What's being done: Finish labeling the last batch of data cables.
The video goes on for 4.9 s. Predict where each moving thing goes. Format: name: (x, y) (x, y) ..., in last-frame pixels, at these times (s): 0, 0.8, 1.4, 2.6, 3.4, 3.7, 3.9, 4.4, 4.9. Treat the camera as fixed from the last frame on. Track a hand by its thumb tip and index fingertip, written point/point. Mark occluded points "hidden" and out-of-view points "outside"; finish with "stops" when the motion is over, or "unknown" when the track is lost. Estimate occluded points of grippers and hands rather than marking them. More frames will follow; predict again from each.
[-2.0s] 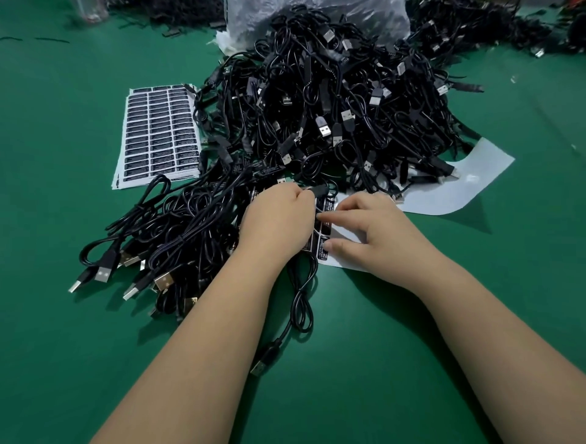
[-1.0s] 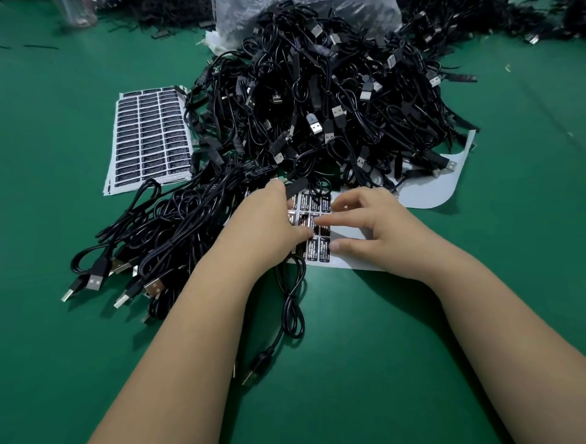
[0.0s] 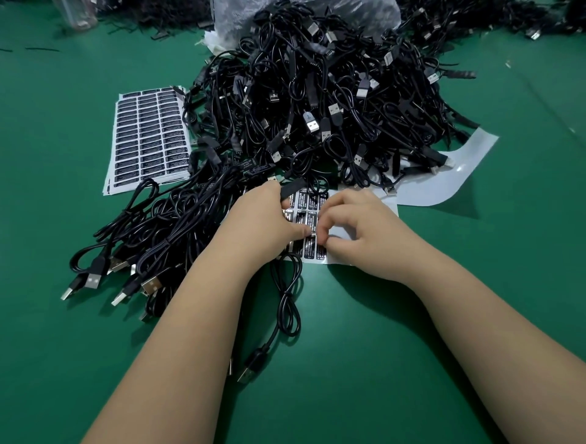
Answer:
black bundled USB cable: (286, 295) (285, 300) (285, 300) (283, 303) (282, 299) (282, 299) (282, 299) (280, 308) (281, 308)
long white sheet of black labels: (345, 222) (346, 224) (346, 224) (349, 222) (351, 196) (352, 194) (352, 194) (349, 220) (351, 220)
small black printed label: hidden hidden hidden (320, 251) (330, 205) (333, 202) (332, 203) (343, 207) (349, 198)
left hand: (312, 224)/(285, 207) (319, 241)/(290, 214) (318, 239)/(291, 213) (310, 234)/(285, 214) (326, 211)/(300, 208) (324, 207)/(298, 208) (324, 208)/(297, 210) (332, 238)/(305, 222) (323, 228)/(300, 218)
right hand: (322, 240)/(313, 243) (319, 231)/(306, 227) (317, 231)/(308, 233) (306, 245)/(308, 241) (334, 214)/(326, 192) (335, 204)/(327, 191) (335, 202)/(327, 197) (339, 202)/(341, 217) (346, 190)/(347, 208)

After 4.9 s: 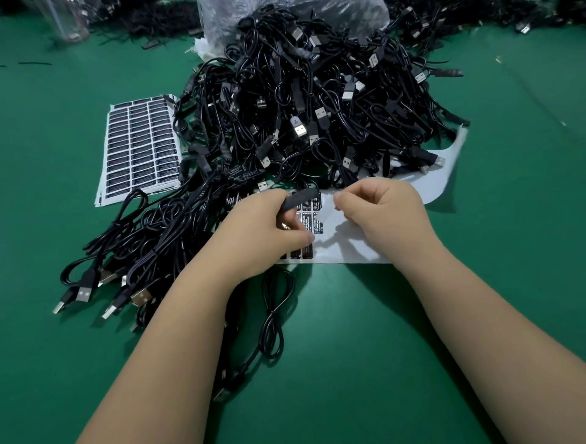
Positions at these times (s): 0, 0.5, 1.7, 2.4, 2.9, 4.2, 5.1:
black bundled USB cable: (273, 314) (279, 298) (293, 312) (290, 303) (289, 301) (288, 300) (292, 305)
small black printed label: (338, 201) (313, 207) (332, 178) (316, 194) (321, 192) (320, 196) (323, 196)
left hand: (313, 232)/(289, 223) (297, 196)/(291, 197) (317, 207)/(331, 212) (319, 206)/(320, 184) (319, 202)/(322, 182) (321, 200)/(321, 183) (309, 198)/(320, 194)
right hand: (335, 193)/(337, 211) (315, 203)/(311, 209) (340, 177)/(344, 177) (324, 186)/(321, 188) (331, 183)/(328, 190) (328, 187)/(331, 193) (328, 191)/(332, 198)

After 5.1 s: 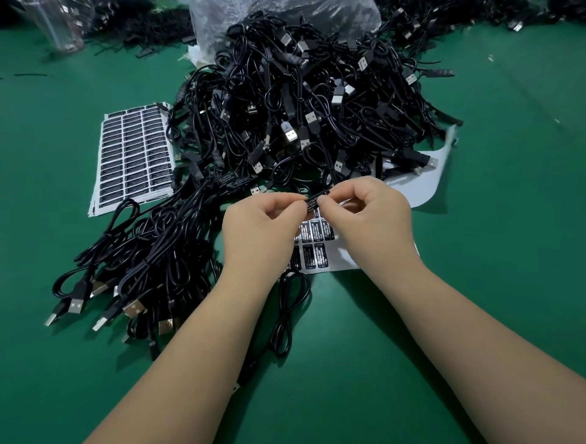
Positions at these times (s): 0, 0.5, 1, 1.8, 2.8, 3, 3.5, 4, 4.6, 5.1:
black bundled USB cable: (285, 311) (286, 316) (287, 312) (289, 309) (286, 298) (291, 294) (178, 287) (136, 280) (133, 271) (133, 271)
small black printed label: (313, 201) (311, 204) (315, 203) (316, 204) (317, 194) (325, 192) hidden hidden hidden hidden
left hand: (300, 203)/(310, 199) (298, 205)/(308, 199) (306, 202)/(316, 197) (318, 203)/(327, 190) (311, 202)/(318, 179) (318, 204)/(324, 192) (220, 137)/(237, 153) (191, 194)/(161, 184) (335, 243)/(325, 197) (316, 246)/(305, 205)
right hand: (319, 195)/(323, 203) (316, 195)/(327, 211) (317, 189)/(314, 194) (320, 200)/(315, 196) (325, 176)/(321, 188) (335, 176)/(326, 182) (343, 175)/(328, 181) (348, 173)/(334, 178) (323, 210)/(310, 203) (302, 240)/(293, 212)

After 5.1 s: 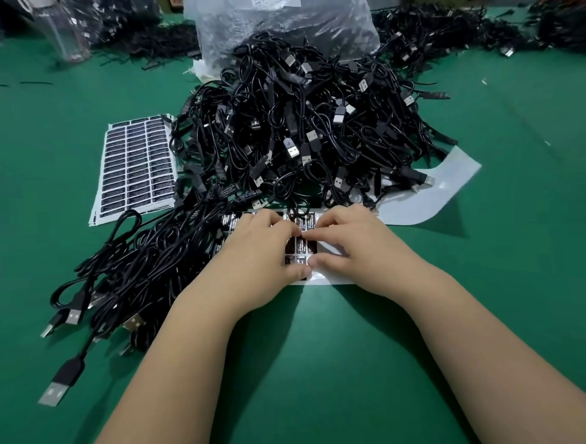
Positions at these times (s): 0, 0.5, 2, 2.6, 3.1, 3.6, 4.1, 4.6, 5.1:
small black printed label: (311, 245) (304, 244) (331, 215) (326, 206) (323, 205) (330, 199) (331, 203) (327, 206) (334, 199)
left hand: (316, 261)/(306, 219) (317, 258)/(305, 217) (313, 238)/(304, 201) (306, 206)/(330, 213) (312, 201)/(323, 221) (310, 218)/(281, 171) (308, 201)/(294, 179) (311, 199)/(316, 208) (282, 173)/(294, 207)
right hand: (302, 254)/(293, 225) (297, 247)/(296, 239) (327, 207)/(327, 223) (329, 201)/(320, 212) (325, 200)/(324, 208) (338, 196)/(335, 203) (337, 196)/(336, 205) (333, 202)/(323, 208) (339, 196)/(328, 195)

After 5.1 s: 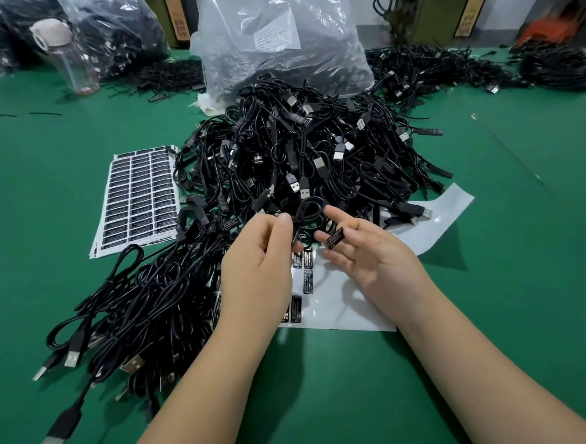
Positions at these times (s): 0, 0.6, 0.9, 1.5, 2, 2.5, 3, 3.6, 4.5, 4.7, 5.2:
black bundled USB cable: (307, 215) (367, 272) (327, 302) (273, 319) (290, 324) (267, 320) (262, 317) stops
small black printed label: (335, 238) (336, 234) (336, 233) (337, 229) (350, 199) (348, 204) (344, 211) (327, 233) stops
left hand: (284, 211)/(296, 244) (333, 242)/(343, 279) (277, 222)/(302, 230) (289, 208)/(310, 226) (334, 257)/(338, 239) (333, 248)/(337, 230) (322, 241)/(330, 224) (325, 240)/(329, 220) (325, 243)/(324, 228) stops
right hand: (339, 232)/(329, 231) (371, 235)/(369, 243) (341, 273)/(341, 276) (349, 236)/(334, 228) (337, 231)/(356, 203) (341, 231)/(347, 211) (345, 217)/(346, 216) (333, 227)/(331, 229) (333, 228)/(333, 232) stops

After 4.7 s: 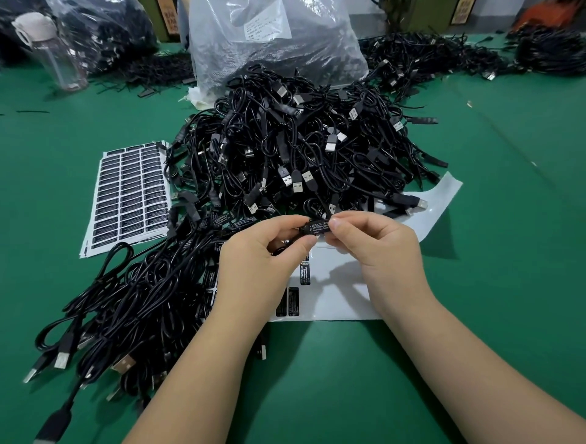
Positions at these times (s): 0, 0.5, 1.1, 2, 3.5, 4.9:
black bundled USB cable: (257, 311) (257, 311) (257, 313) (276, 315) (276, 315) (268, 315)
left hand: (316, 237)/(316, 220) (314, 236)/(315, 218) (317, 234)/(315, 217) (313, 238)/(321, 232) (319, 243)/(323, 226) (311, 239)/(314, 228)
right hand: (329, 221)/(330, 226) (328, 219)/(328, 224) (326, 223)/(327, 227) (327, 229)/(329, 237) (313, 230)/(319, 227) (312, 238)/(305, 230)

